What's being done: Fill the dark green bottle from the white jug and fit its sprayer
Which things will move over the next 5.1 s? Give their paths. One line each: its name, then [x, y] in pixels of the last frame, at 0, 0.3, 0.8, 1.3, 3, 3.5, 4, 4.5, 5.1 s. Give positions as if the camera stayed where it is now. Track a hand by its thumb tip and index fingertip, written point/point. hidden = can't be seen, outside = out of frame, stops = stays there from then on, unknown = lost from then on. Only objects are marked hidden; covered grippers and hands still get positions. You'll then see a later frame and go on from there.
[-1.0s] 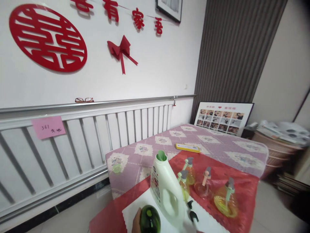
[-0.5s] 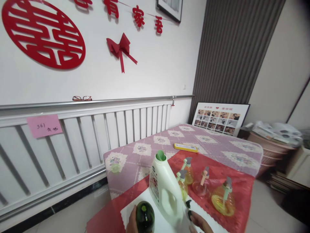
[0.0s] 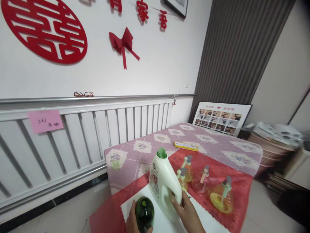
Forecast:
white jug with green spout: [164, 184] [164, 185] [186, 197] [206, 213] hidden [195, 215] [194, 215] [195, 216] [200, 218]
left hand: [145, 227]/[132, 201] [145, 228]/[132, 202] [146, 228]/[133, 203] [146, 232]/[137, 205] stops
right hand: [172, 196]/[173, 189] [171, 192]/[171, 186] [198, 195]/[197, 196] [215, 206]/[208, 198] unknown

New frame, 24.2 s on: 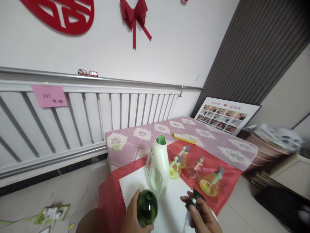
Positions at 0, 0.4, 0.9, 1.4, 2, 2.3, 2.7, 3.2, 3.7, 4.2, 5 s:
dark green bottle: [147, 208] [153, 225] [154, 227] [154, 226] [154, 227] [154, 227] [155, 227] [154, 228] [155, 228] [154, 229] [150, 225]
black sprayer head with tube: [192, 203] [194, 203] [172, 204] [163, 212] [160, 214] [161, 214] [162, 212] [160, 215] [161, 215] [159, 217] [156, 221]
left hand: [145, 225]/[137, 191] outside/[144, 207] outside/[145, 207] outside/[145, 207] outside/[145, 207] outside/[146, 208] outside/[146, 208] outside/[145, 209] outside/[146, 209] outside/[146, 209] outside/[142, 206]
right hand: [190, 202]/[188, 195] [187, 204]/[187, 194] [165, 208]/[167, 196] [159, 217]/[158, 203] [158, 220]/[153, 206] [158, 223]/[157, 202] [158, 222]/[156, 202] [156, 222]/[152, 209] [158, 221]/[152, 207] [155, 223]/[151, 210] outside/[155, 210]

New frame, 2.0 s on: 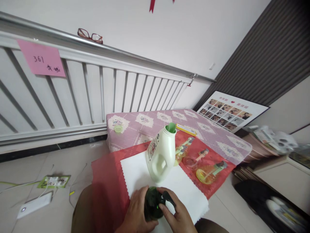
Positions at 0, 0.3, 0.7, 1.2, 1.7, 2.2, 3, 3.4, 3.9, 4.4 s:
black sprayer head with tube: [164, 197] [164, 197] [165, 195] [164, 199] [164, 198] [163, 200] [159, 202] [163, 203] [158, 200] [159, 202]
left hand: [149, 222]/[146, 188] [147, 221]/[146, 188] [147, 221]/[146, 188] [146, 220]/[145, 189] [148, 221]/[146, 189] [148, 221]/[146, 189] [145, 214]/[144, 187] [150, 204]/[148, 191] [153, 206]/[152, 192] [151, 209]/[155, 193]
right hand: [161, 202]/[157, 190] [160, 204]/[159, 186] [160, 203]/[159, 186] [159, 204]/[157, 192] [161, 204]/[156, 191] [158, 205]/[154, 193] [159, 213]/[159, 193] [165, 215]/[160, 189] [160, 209]/[155, 193] [162, 209]/[154, 196]

